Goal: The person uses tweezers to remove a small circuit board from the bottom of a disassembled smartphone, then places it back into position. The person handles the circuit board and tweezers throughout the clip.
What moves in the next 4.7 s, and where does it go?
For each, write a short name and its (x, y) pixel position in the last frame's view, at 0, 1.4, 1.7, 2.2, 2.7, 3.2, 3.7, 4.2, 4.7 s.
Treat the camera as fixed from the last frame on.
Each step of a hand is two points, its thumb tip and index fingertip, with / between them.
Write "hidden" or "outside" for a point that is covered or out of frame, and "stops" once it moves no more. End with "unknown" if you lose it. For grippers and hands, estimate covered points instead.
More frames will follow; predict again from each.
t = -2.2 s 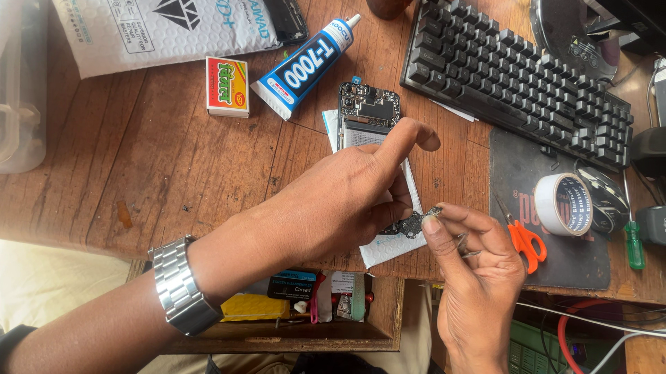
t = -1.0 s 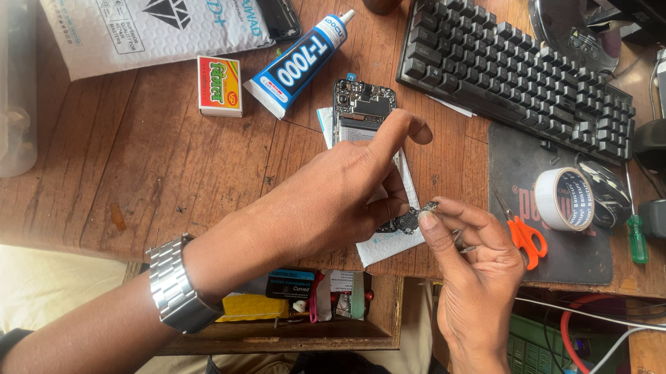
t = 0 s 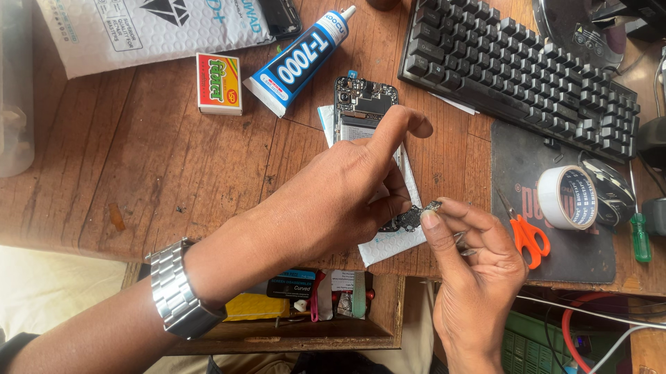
curved metal tweezers: (463, 242) (466, 236) (466, 236) (465, 236) (463, 235) (462, 233) (456, 232) (454, 230) (452, 227)

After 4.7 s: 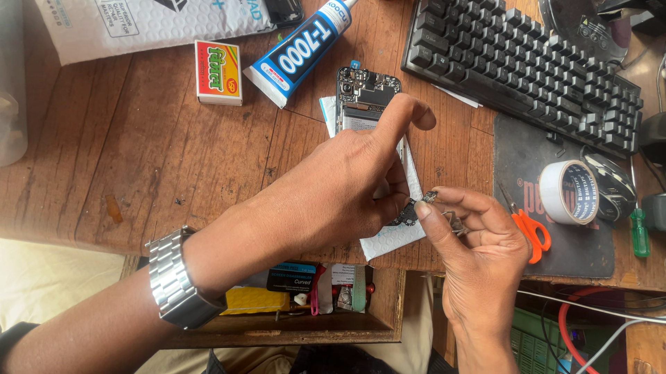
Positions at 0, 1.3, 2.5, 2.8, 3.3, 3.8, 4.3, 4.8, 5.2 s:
left hand: (401, 204)/(425, 121) (400, 207)/(423, 121) (394, 205)/(418, 133) (395, 207)/(415, 130) (398, 209)/(415, 123) (396, 212)/(413, 132) (394, 206)/(426, 134) (404, 204)/(414, 125) (399, 202)/(412, 121)

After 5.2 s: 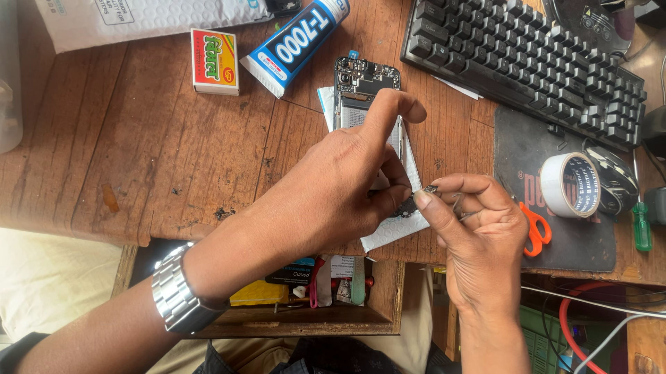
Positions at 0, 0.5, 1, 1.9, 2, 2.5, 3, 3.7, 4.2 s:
small black circuit board: (410, 205) (411, 200) (409, 201) (415, 198) (420, 198) (430, 188) (433, 174) stops
curved metal tweezers: (458, 207) (463, 200) (455, 201) (472, 196) (483, 194) (474, 180) (469, 159) (471, 168) (470, 171)
left hand: (401, 194)/(414, 111) (401, 186)/(410, 109) (402, 187)/(411, 111) (400, 188)/(409, 122) (401, 188)/(409, 124) (413, 177)/(416, 120) (422, 170)/(412, 112) (420, 170)/(411, 116) (421, 172)/(414, 118)
right hand: (422, 200)/(439, 185) (430, 198)/(441, 176) (419, 201)/(433, 177) (435, 195)/(440, 175) (446, 192)/(450, 173) (444, 180)/(449, 159) (442, 164)/(445, 145) (443, 169)/(451, 149) (443, 169)/(450, 151)

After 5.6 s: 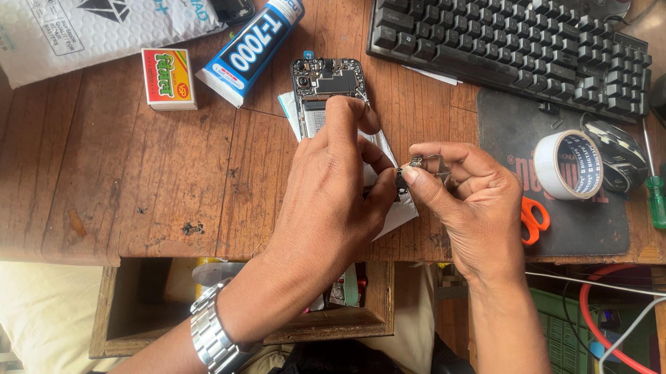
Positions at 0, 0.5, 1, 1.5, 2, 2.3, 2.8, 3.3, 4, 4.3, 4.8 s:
curved metal tweezers: (442, 173) (444, 180) (447, 179) (448, 180) (455, 185) (458, 188) (455, 185) (444, 183) (442, 182) (447, 183) (453, 187)
left hand: (388, 172)/(367, 123) (393, 177)/(370, 129) (391, 178)/(373, 128) (390, 176)/(375, 118) (386, 183)/(371, 120) (383, 184)/(372, 125) (383, 186)/(379, 122) (387, 185)/(374, 114) (384, 184)/(373, 122) (384, 182)/(370, 121) (388, 183)/(376, 114)

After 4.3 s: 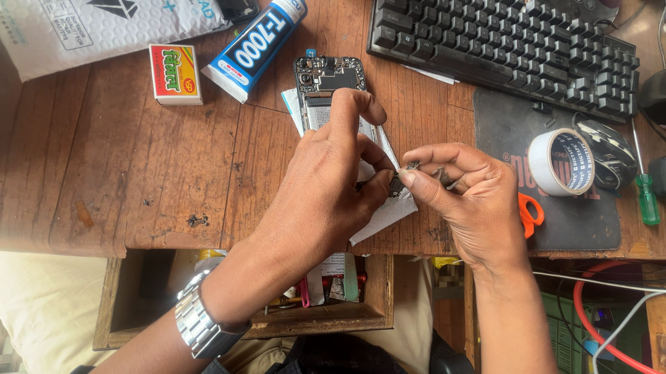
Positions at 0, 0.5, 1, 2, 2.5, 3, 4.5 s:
curved metal tweezers: (445, 179) (451, 182) (452, 183) (443, 181) (436, 161) (475, 176) (424, 169)
left hand: (385, 176)/(372, 115) (389, 176)/(378, 108) (390, 177)/(379, 111) (395, 182)/(383, 120) (378, 182)/(379, 147) (361, 172)/(376, 144) (348, 199)/(363, 173)
right hand: (406, 180)/(409, 157) (407, 182)/(410, 154) (410, 180)/(412, 154) (405, 185)/(405, 161) (411, 176)/(417, 142) (463, 184)/(465, 163) (393, 182)/(392, 145)

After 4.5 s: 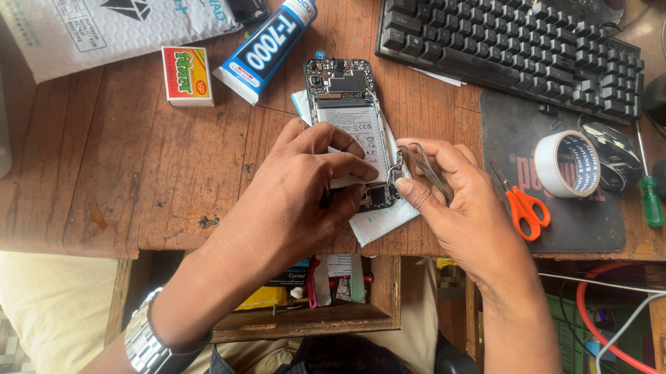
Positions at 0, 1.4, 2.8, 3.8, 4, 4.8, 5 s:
small black circuit board: (395, 177) (373, 202) (357, 192) (372, 196) stops
curved metal tweezers: (430, 172) (367, 282) (368, 270) (436, 255) (414, 275) (401, 263) (400, 266)
left hand: (355, 202)/(370, 176) (346, 204)/(365, 180) (339, 199)/(347, 172) (354, 225)/(354, 200) (356, 220)/(352, 200) (352, 229)/(356, 205) (349, 229)/(356, 205)
right hand: (399, 184)/(397, 148) (361, 234)/(363, 215) (356, 217)/(360, 204) (400, 212)/(415, 192) (385, 226)/(390, 210) (380, 223)/(384, 201) (379, 226)/(383, 204)

